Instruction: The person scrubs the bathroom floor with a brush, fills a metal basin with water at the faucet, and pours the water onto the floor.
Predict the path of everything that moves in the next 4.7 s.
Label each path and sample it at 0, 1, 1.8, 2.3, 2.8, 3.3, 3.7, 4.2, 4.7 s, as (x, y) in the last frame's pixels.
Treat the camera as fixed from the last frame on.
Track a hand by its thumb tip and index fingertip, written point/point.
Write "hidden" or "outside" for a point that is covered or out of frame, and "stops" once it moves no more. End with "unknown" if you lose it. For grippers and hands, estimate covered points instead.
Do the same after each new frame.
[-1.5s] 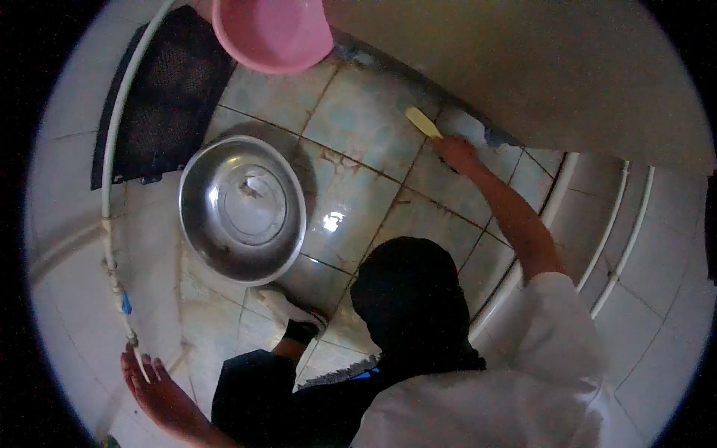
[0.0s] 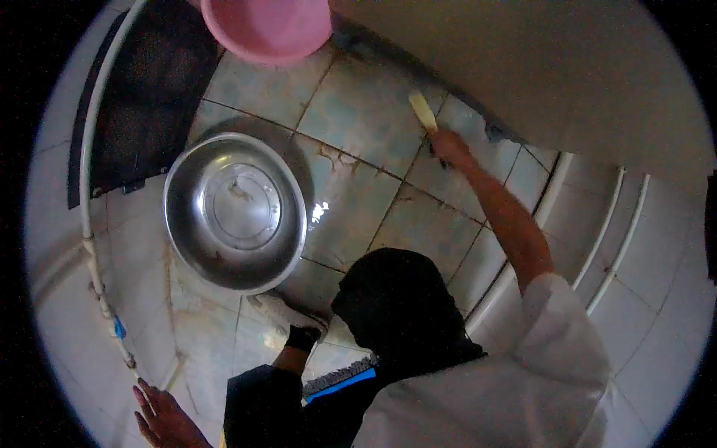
pale yellow scrub brush: (426, 116) (436, 200) (430, 201) (370, 168) (390, 212) (359, 145) (333, 183) (343, 126) (322, 149)
left hand: (137, 419)/(138, 389) (137, 424)/(139, 388) (144, 435)/(143, 401) (147, 429)/(142, 405) (147, 429)/(142, 404) (144, 443)/(142, 411) (150, 436)/(143, 409) (154, 438)/(146, 408) (154, 435)/(147, 406)
right hand: (436, 149)/(440, 159) (452, 228)/(452, 221) (435, 211)/(434, 208) (389, 186)/(396, 186) (403, 223)/(407, 215) (366, 174)/(380, 179) (349, 183)/(357, 175) (356, 160)/(367, 161) (339, 160)/(353, 160)

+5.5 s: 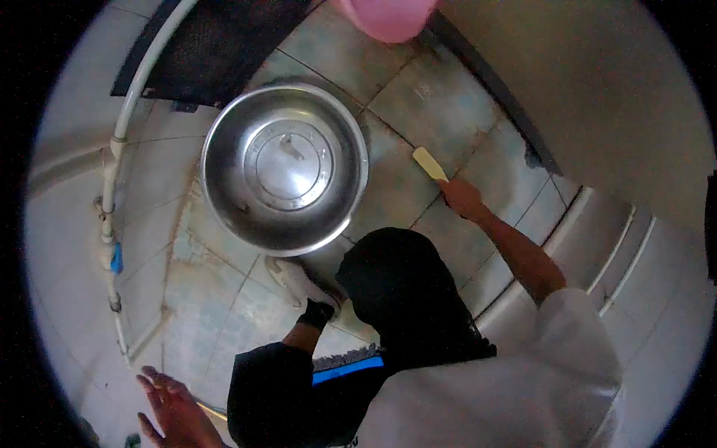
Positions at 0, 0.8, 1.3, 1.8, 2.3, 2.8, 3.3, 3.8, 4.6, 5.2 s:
pale yellow scrub brush: (432, 167) (433, 168) (371, 113) (436, 169) (415, 148) (381, 124) (375, 118) (397, 117) (426, 115) (398, 75)
left hand: (145, 407)/(143, 371) (146, 415)/(136, 373) (149, 414)/(140, 373) (141, 421)/(143, 376) (136, 427)/(136, 379) (141, 429)/(140, 379) (148, 405)/(141, 364) (160, 415)/(152, 371) (149, 429)/(151, 372) (149, 429)/(146, 375)
right hand: (428, 171)/(433, 172) (445, 189)/(443, 181) (405, 145)/(412, 149) (438, 174)/(440, 176) (427, 168)/(432, 169) (394, 144)/(402, 148) (393, 142)/(400, 140) (411, 136)/(420, 142) (434, 149)/(438, 141) (415, 89)/(419, 94)

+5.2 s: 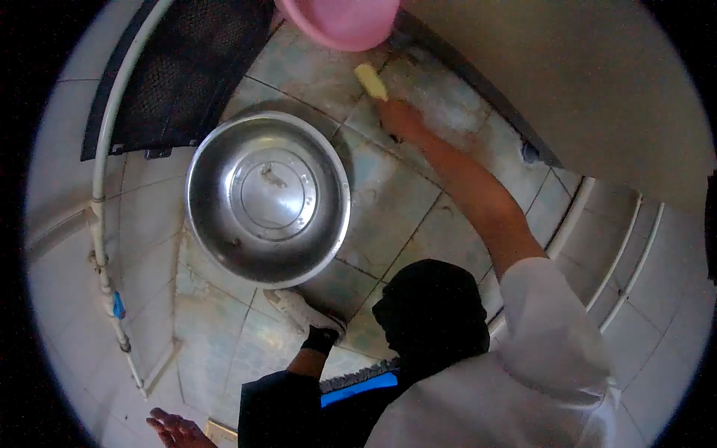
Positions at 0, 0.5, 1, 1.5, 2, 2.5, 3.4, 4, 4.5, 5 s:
pale yellow scrub brush: (373, 84) (424, 58) (456, 111) (442, 122) (522, 220) (543, 181) hidden hidden (572, 176) (503, 186)
left hand: outside/(151, 419) outside/(164, 418) outside/(165, 410) outside/(168, 425) outside/(201, 411) outside/(405, 387) unknown
right hand: (393, 97)/(399, 102) (415, 93)/(422, 91) (459, 139)/(460, 139) (456, 159)/(461, 156) (517, 236)/(518, 231) (538, 198)/(540, 193) unknown

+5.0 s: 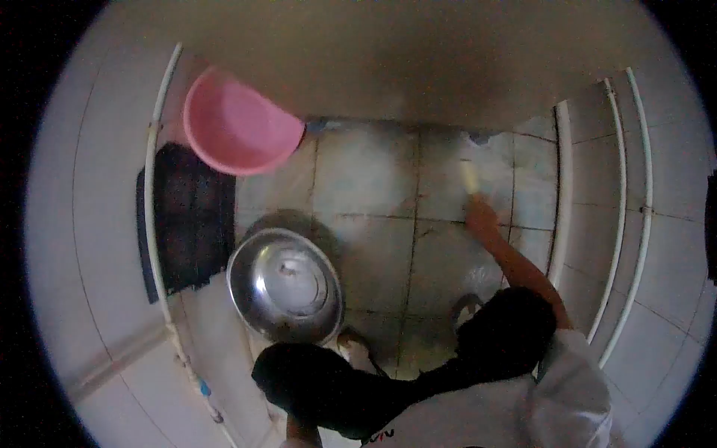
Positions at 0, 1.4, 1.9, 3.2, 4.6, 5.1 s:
pale yellow scrub brush: (470, 179) outside outside hidden hidden hidden
metal basin: (286, 288) (263, 334) (242, 447) hidden hidden hidden
left hand: (293, 368)/(291, 358) (242, 429)/(243, 416) outside unknown
right hand: (473, 210)/(475, 206) outside outside unknown

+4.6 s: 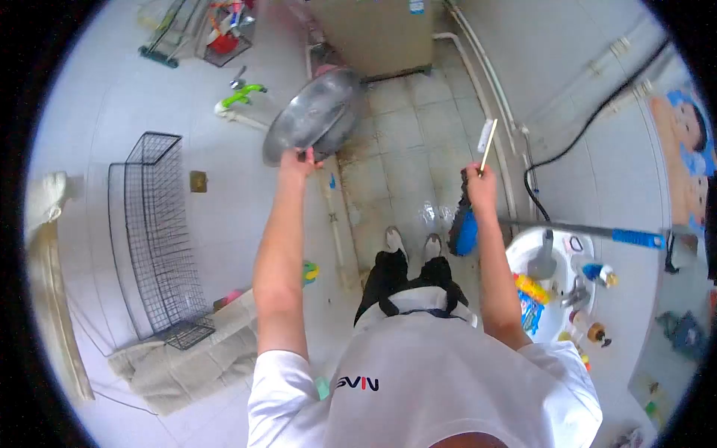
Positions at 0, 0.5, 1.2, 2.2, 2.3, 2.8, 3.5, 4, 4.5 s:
pale yellow scrub brush: (487, 146) (455, 227) (499, 314) (508, 311) (506, 309) (500, 312) stops
metal basin: (314, 118) (322, 120) (330, 123) (326, 120) (323, 117) (313, 124) (316, 109) (318, 109) (327, 119)
left hand: (300, 148)/(302, 150) (302, 138)/(311, 144) (302, 135)/(316, 148) (298, 142)/(303, 142) (296, 143)/(300, 141) (303, 155)/(304, 155) (309, 151)/(308, 153) (312, 151)/(308, 153) (320, 158)/(318, 161)
right hand: (469, 164)/(468, 167) (442, 237)/(441, 239) (478, 326)/(481, 322) (507, 317)/(503, 313) (506, 314)/(503, 310) (479, 286)/(485, 282) (404, 110)/(402, 119) (329, 102)/(330, 94) (331, 128)/(327, 127)

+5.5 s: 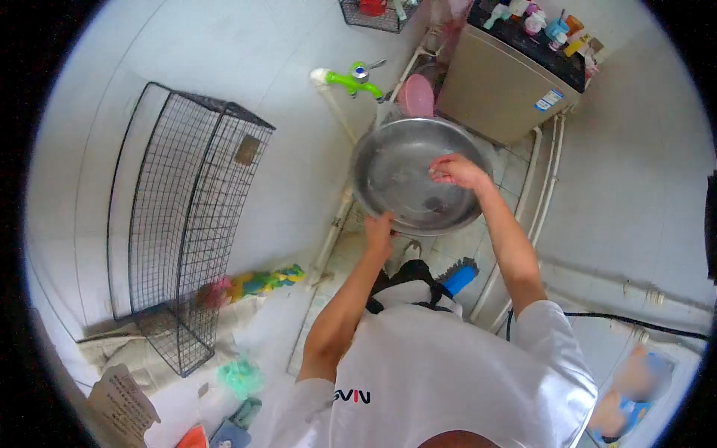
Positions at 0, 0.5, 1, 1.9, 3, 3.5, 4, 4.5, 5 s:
metal basin: (421, 177) (419, 181) (410, 182) (408, 164) (425, 153) (414, 177) (408, 232) (374, 310) (361, 365)
chrome lever of green faucet: (364, 69) (364, 69) (364, 69) (364, 69) (375, 71) (392, 82) (392, 82) hidden hidden
small pale scrap of debris: (435, 172) hidden hidden hidden hidden hidden hidden hidden (459, 387)
left hand: (392, 216)/(388, 211) (375, 209)/(376, 207) (365, 198)/(365, 195) (363, 189)/(362, 188) (407, 97)/(387, 71) (391, 146)/(378, 117) (400, 306)/(385, 307) (418, 354)/(415, 358) (420, 359)/(421, 359)
right hand: (435, 167)/(432, 168) (444, 190)/(445, 186) (469, 369)/(474, 369) (456, 339)/(465, 336) (448, 191)/(442, 187) (451, 206)/(447, 204) (461, 223)/(453, 217) (382, 294)/(384, 291) (356, 361)/(351, 352)

